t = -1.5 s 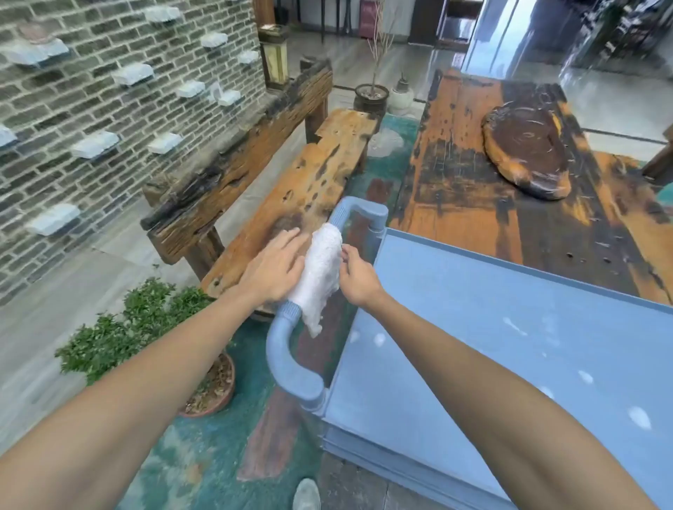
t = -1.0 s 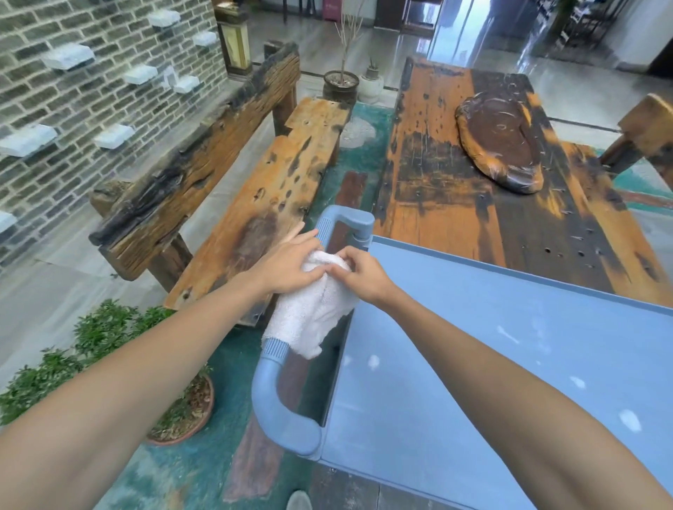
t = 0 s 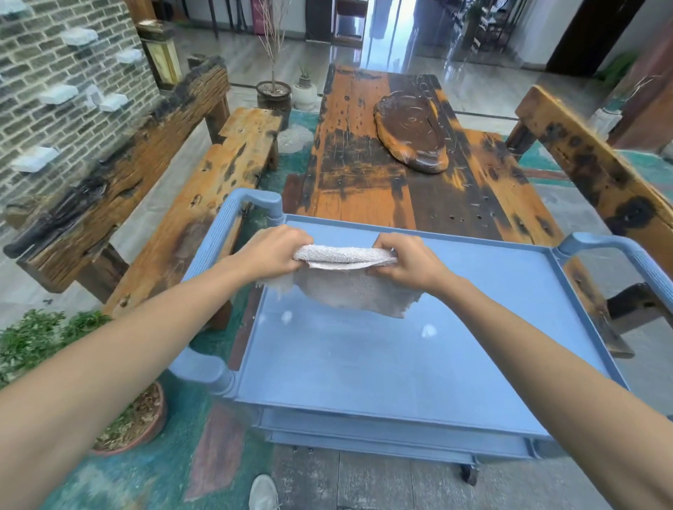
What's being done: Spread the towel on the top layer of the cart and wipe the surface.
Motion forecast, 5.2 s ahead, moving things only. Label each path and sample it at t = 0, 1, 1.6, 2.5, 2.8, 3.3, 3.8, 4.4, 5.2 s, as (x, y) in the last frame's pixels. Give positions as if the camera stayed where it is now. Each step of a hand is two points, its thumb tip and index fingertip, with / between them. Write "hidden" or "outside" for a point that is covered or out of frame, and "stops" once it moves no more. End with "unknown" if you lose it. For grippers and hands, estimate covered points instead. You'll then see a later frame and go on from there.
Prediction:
white towel: (345, 276) (315, 356) (318, 288) (317, 302) (313, 360) (320, 349) (351, 258) (354, 275) (386, 372)
left hand: (300, 260)/(297, 258) (270, 263)/(269, 268) (267, 266)/(273, 272) (263, 273)/(262, 271) (269, 272)/(265, 271) (269, 270)/(273, 267) (270, 269)/(274, 265) (271, 271)/(278, 265) (348, 291)/(347, 277)
right hand: (372, 270)/(377, 264) (283, 374)/(270, 349) (282, 293)/(276, 276) (280, 314)/(276, 293) (276, 378)/(266, 354) (285, 357)/(278, 330) (321, 253)/(322, 236) (325, 279)/(324, 261) (357, 382)/(350, 353)

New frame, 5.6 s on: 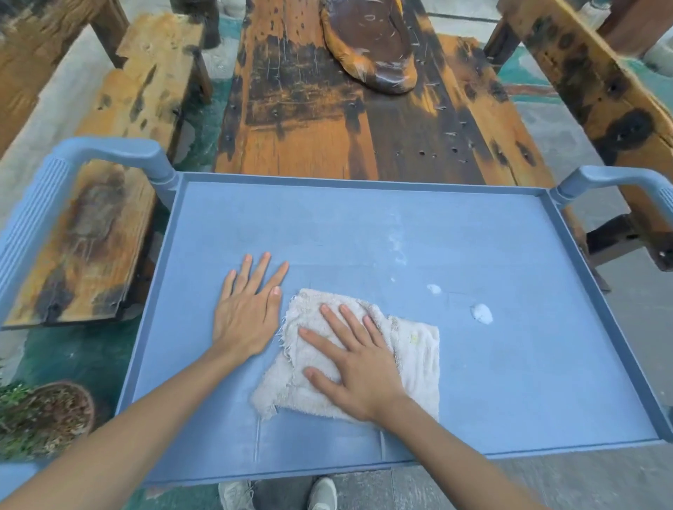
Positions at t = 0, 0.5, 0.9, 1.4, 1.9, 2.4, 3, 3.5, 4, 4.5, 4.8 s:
white towel: (352, 358) (375, 237) (375, 229) (417, 354) (432, 382) (448, 314) (431, 229) (453, 322) (497, 367) (536, 273) (527, 235)
left hand: (272, 288)/(280, 263) (275, 295)/(283, 265) (276, 291)/(284, 264) (279, 291)/(283, 262) (377, 289)/(369, 257) (397, 298)/(368, 256) (388, 299)/(376, 262) (379, 299)/(373, 266) (415, 253)/(404, 226) (417, 259)/(404, 229) (419, 257)/(408, 229)
right hand: (310, 367)/(305, 327) (333, 229)/(334, 205) (338, 222)/(340, 198) (377, 360)/(374, 323) (398, 383)/(395, 345) (397, 306)/(394, 275) (393, 217)/(389, 197) (418, 319)/(416, 289) (469, 361)/(472, 329) (506, 255)/(510, 234) (501, 206)/(505, 197)

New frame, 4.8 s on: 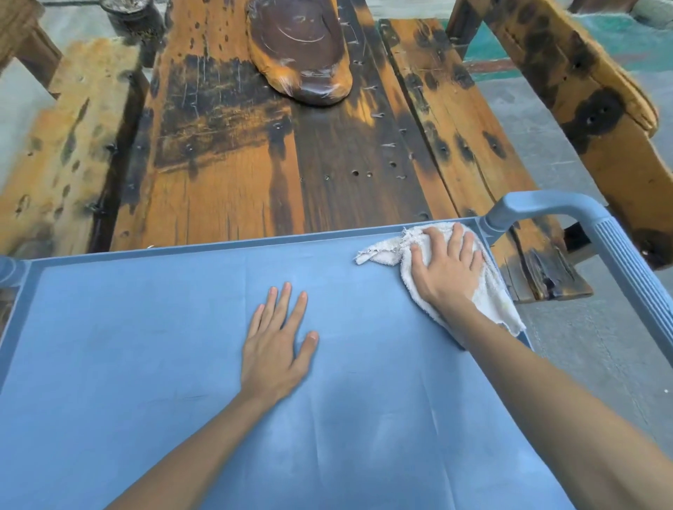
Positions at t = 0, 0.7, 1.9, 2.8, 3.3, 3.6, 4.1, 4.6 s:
white towel: (452, 279) (383, 355) (474, 324) (376, 294) (275, 301) (171, 393) (257, 392) (262, 376)
left hand: (311, 332)/(301, 295) (302, 325)/(291, 290) (302, 327)/(306, 296) (228, 326)/(241, 310) (66, 340)/(87, 321) (59, 343)/(91, 319) (161, 403)/(186, 367) (184, 402)/(194, 362)
right hand: (418, 248)/(429, 233) (330, 371)/(325, 332) (448, 295)/(456, 269) (338, 266)/(363, 241) (235, 279)/(263, 250) (103, 428)/(100, 387) (211, 405)/(214, 360) (219, 396)/(228, 349)

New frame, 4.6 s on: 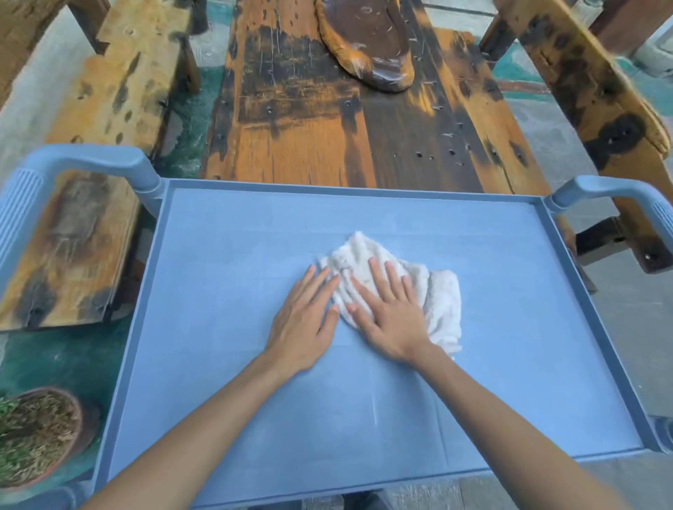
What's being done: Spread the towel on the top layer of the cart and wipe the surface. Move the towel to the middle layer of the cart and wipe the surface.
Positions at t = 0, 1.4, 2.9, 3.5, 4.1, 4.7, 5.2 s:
white towel: (389, 294) outside (259, 409) (250, 307) (254, 319) (290, 428) (295, 375)
left hand: (331, 305)/(335, 276) outside (209, 373)/(204, 368) (197, 365)/(196, 349) (216, 371)/(199, 356) (237, 356)/(211, 347) (275, 352)/(268, 344)
right hand: (355, 306)/(352, 274) outside (236, 424)/(216, 414) (225, 310)/(221, 290) (230, 324)/(222, 310) (275, 440)/(257, 429) (284, 375)/(273, 353)

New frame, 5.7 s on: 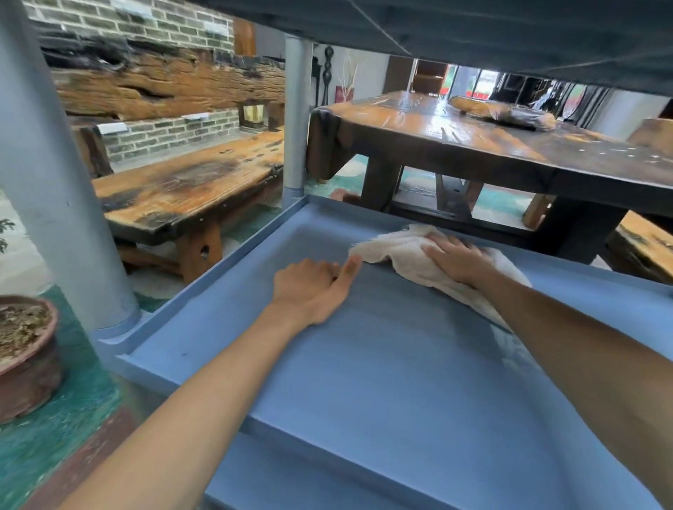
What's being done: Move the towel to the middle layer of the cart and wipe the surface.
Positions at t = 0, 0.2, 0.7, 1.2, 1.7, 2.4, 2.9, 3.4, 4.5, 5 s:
white towel: (442, 268) (454, 279) (436, 392) (492, 431) outside (463, 299) (566, 478) outside (569, 301) (530, 341)
left hand: (360, 259)/(329, 296) (361, 259)/(329, 297) (372, 262)/(338, 298) (410, 291)/(371, 274) (409, 295)/(379, 275) (415, 280)/(364, 282) (400, 287)/(355, 283) (623, 393)/(574, 391) (638, 375)/(565, 383) (592, 318)/(572, 385)
right hand: (428, 245)/(432, 234) (443, 258)/(446, 250) (390, 395)/(376, 345) (486, 448)/(465, 386) (649, 343)/(642, 324) (420, 277)/(415, 262) (511, 473)/(483, 400) outside (524, 270)/(546, 261) (494, 327)/(487, 303)

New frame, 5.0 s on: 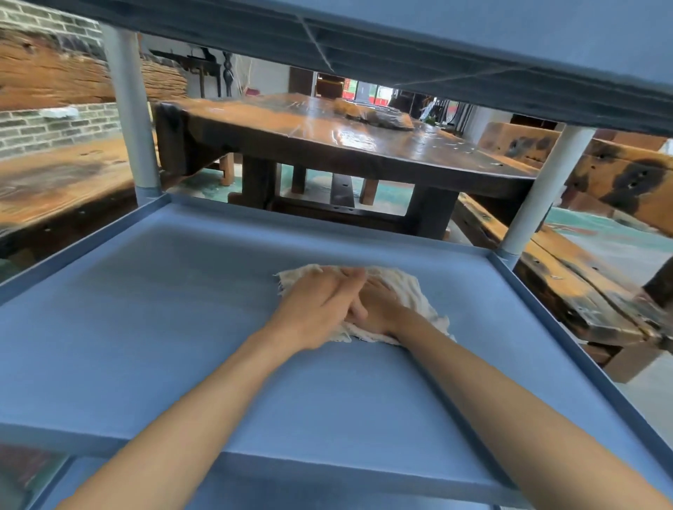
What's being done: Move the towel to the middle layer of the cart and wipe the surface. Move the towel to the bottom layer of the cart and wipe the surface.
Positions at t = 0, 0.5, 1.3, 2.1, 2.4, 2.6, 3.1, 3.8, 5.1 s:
white towel: (366, 303) (381, 291) (257, 245) (141, 326) (270, 305) (348, 320) (312, 407) outside outside
left hand: (364, 270)/(365, 328) (74, 247)/(55, 245) outside/(46, 268) (33, 236)/(47, 260) (60, 264)/(40, 248) (85, 295)/(63, 269) (294, 332)/(294, 306) outside (107, 410)/(92, 428)
right hand: (335, 296)/(334, 277) (352, 266)/(359, 260) (209, 251)/(226, 242) (78, 344)/(55, 315) (249, 300)/(250, 274) (320, 309)/(329, 283) (262, 386)/(223, 392) outside outside

